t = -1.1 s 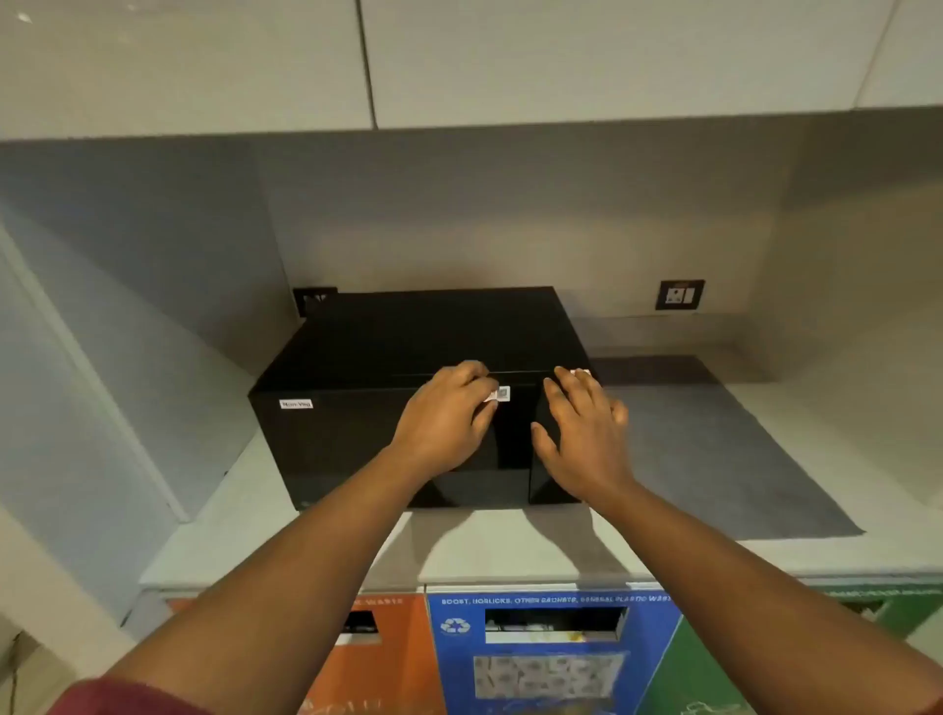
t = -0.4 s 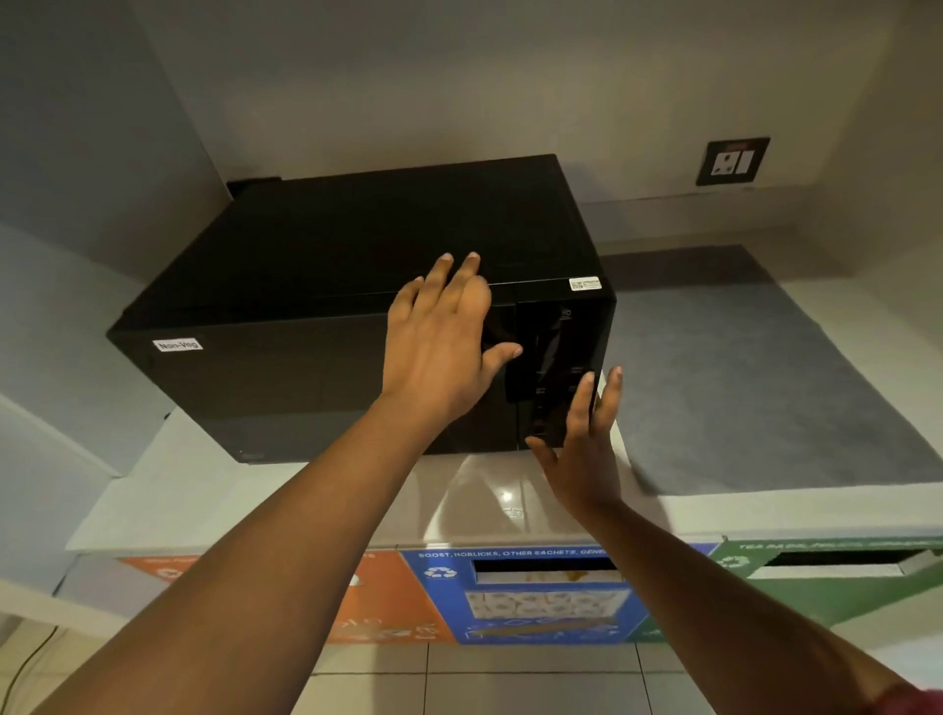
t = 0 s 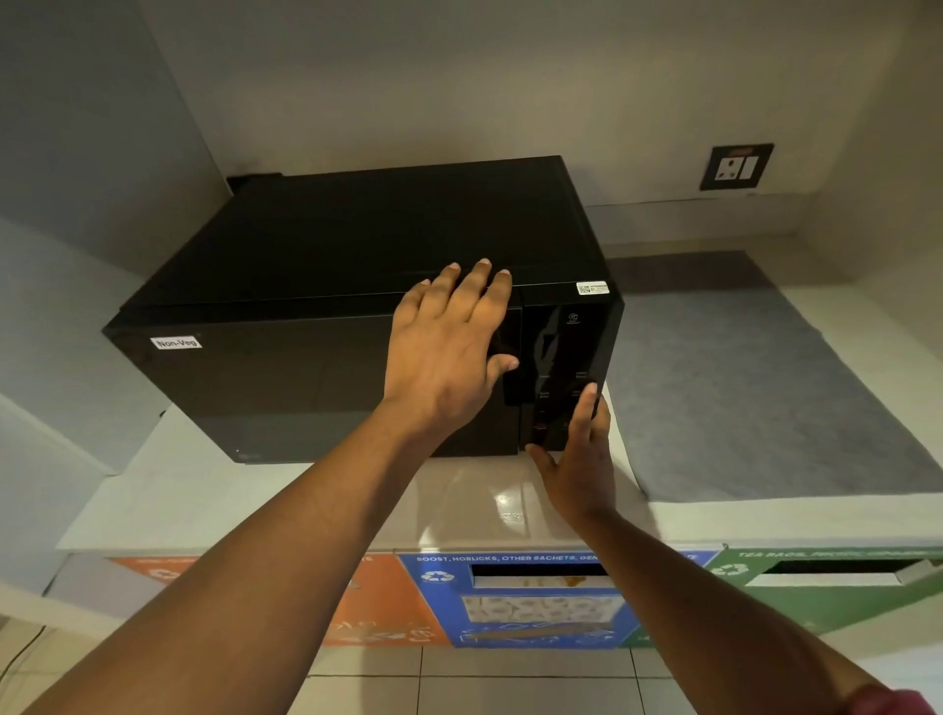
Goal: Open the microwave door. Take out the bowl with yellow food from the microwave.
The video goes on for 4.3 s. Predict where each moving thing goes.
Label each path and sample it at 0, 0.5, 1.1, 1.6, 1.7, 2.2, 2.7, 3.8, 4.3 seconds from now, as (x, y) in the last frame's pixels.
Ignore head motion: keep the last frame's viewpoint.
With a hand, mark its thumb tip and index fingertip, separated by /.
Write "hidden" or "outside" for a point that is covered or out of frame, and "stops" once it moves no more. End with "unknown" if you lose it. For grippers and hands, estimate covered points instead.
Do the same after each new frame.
black microwave door: (339, 383) (338, 392) (335, 433) (327, 510) (306, 526) (201, 571) (185, 556) (107, 479) (107, 479)
left hand: (514, 354)/(496, 270) (516, 371)/(497, 290) (482, 369)/(465, 412) (300, 459)/(281, 375) (238, 467)/(194, 366) (76, 506)/(49, 395) (22, 515)/(34, 400) (302, 369)/(288, 345) (329, 325)/(346, 324)
right hand: (525, 444)/(588, 380) (525, 444)/(588, 381) (516, 340)/(535, 286) (445, 352)/(461, 277) (437, 355)/(457, 275) (414, 373)/(435, 279) (419, 380)/(434, 278) (403, 354)/(411, 333) (407, 315)/(394, 323)

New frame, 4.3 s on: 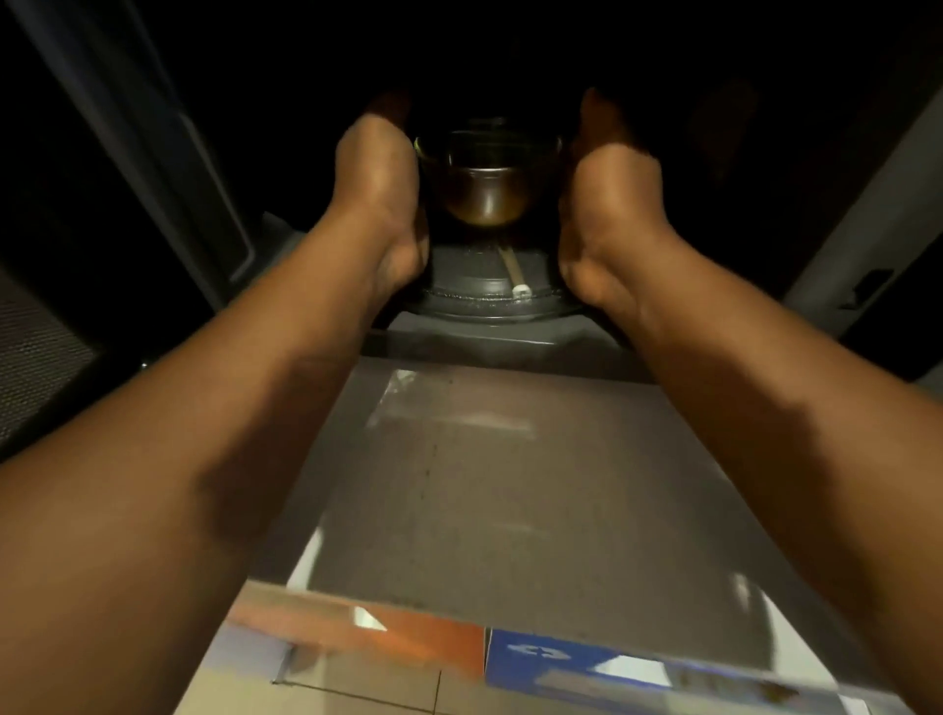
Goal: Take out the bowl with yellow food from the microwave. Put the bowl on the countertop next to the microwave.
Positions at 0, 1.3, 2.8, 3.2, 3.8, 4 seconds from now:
glass bowl of yellow food: (488, 177) hidden outside outside outside outside

